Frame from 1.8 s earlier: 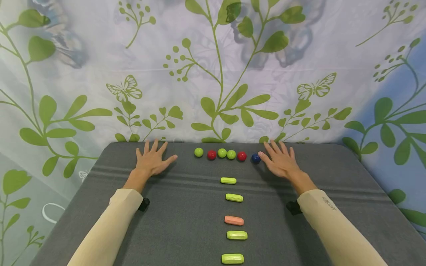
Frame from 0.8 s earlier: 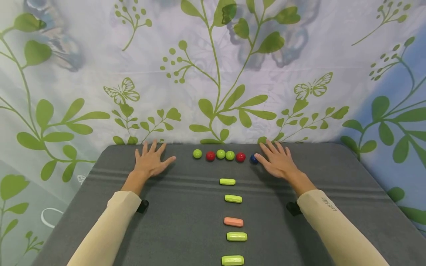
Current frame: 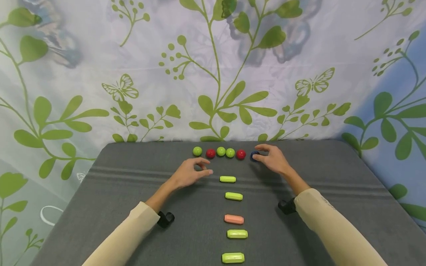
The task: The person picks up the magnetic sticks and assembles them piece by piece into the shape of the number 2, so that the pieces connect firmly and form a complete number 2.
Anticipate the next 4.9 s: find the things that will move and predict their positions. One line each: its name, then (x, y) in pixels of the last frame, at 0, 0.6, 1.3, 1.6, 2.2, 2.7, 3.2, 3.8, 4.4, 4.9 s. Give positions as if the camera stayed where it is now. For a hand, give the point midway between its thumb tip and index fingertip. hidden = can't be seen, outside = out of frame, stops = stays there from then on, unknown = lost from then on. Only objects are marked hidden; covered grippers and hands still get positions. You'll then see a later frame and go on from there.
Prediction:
blue magnetic ball: (255, 156) (255, 156) (254, 157) (253, 157) (254, 157) (248, 164) (243, 175) stops
left hand: (213, 168) (225, 175) (227, 180) (226, 180) (226, 180) (226, 180) (227, 180) (227, 180) (227, 180) (231, 178)
right hand: (258, 152) (257, 154) (257, 156) (257, 156) (258, 155) (251, 163) (246, 174) stops

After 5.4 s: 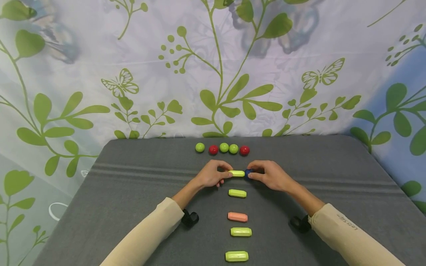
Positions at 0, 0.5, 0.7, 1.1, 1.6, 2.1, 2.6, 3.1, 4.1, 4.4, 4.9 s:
green magnetic ball: (200, 148) (200, 148) (200, 148) (200, 148) (200, 148) (200, 148) (200, 148) (201, 148) (202, 151) (206, 159) (219, 172)
left hand: (236, 174) (234, 174) (235, 174) (235, 175) (233, 172) (213, 151) (203, 143) (205, 147) (206, 150) (210, 158) (223, 172)

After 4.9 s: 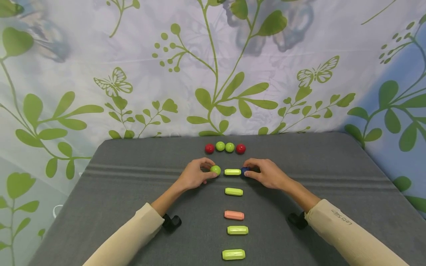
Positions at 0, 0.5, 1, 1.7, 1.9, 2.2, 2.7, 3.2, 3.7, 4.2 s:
lime green magnetic stick: (234, 191) (234, 191) (234, 191) (234, 191) (234, 191) (234, 191) (234, 192) (234, 193) (243, 195) (242, 194)
right hand: (247, 172) (247, 172) (247, 172) (247, 171) (247, 171) (248, 171) (240, 191) (241, 195) (248, 196) (243, 195)

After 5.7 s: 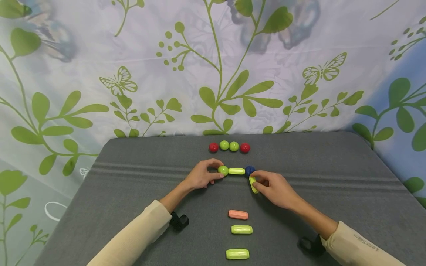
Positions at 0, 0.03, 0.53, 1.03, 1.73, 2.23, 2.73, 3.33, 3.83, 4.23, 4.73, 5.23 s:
right hand: (255, 182) (255, 182) (254, 183) (254, 183) (255, 182) (259, 166) (256, 160) (254, 151) (248, 147) stops

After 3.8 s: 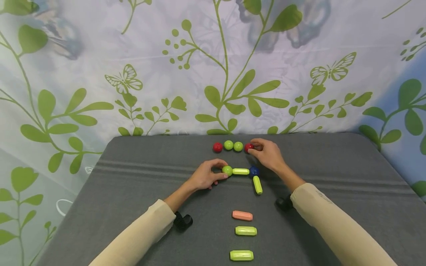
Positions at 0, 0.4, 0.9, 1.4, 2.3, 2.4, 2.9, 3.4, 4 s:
red magnetic ball: (249, 149) (248, 149) (248, 149) (249, 150) (249, 161) (249, 163) (255, 173) (259, 181) (261, 192)
right hand: (253, 147) (251, 148) (252, 148) (252, 150) (253, 161) (253, 164) (259, 173) (263, 181) (264, 191)

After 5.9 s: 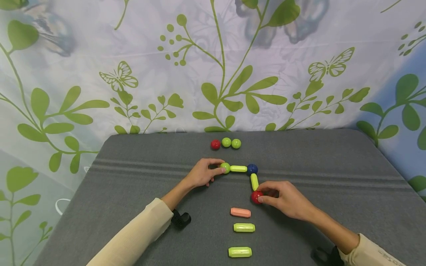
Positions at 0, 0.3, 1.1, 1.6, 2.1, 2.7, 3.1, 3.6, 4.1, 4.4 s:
salmon orange magnetic stick: (241, 212) (241, 212) (241, 212) (241, 212) (241, 212) (241, 212) (240, 212) (241, 209) (240, 198) (242, 195)
left hand: (228, 168) (228, 168) (228, 168) (228, 167) (232, 184) (239, 215) (238, 214) (239, 210) (239, 199) (240, 195)

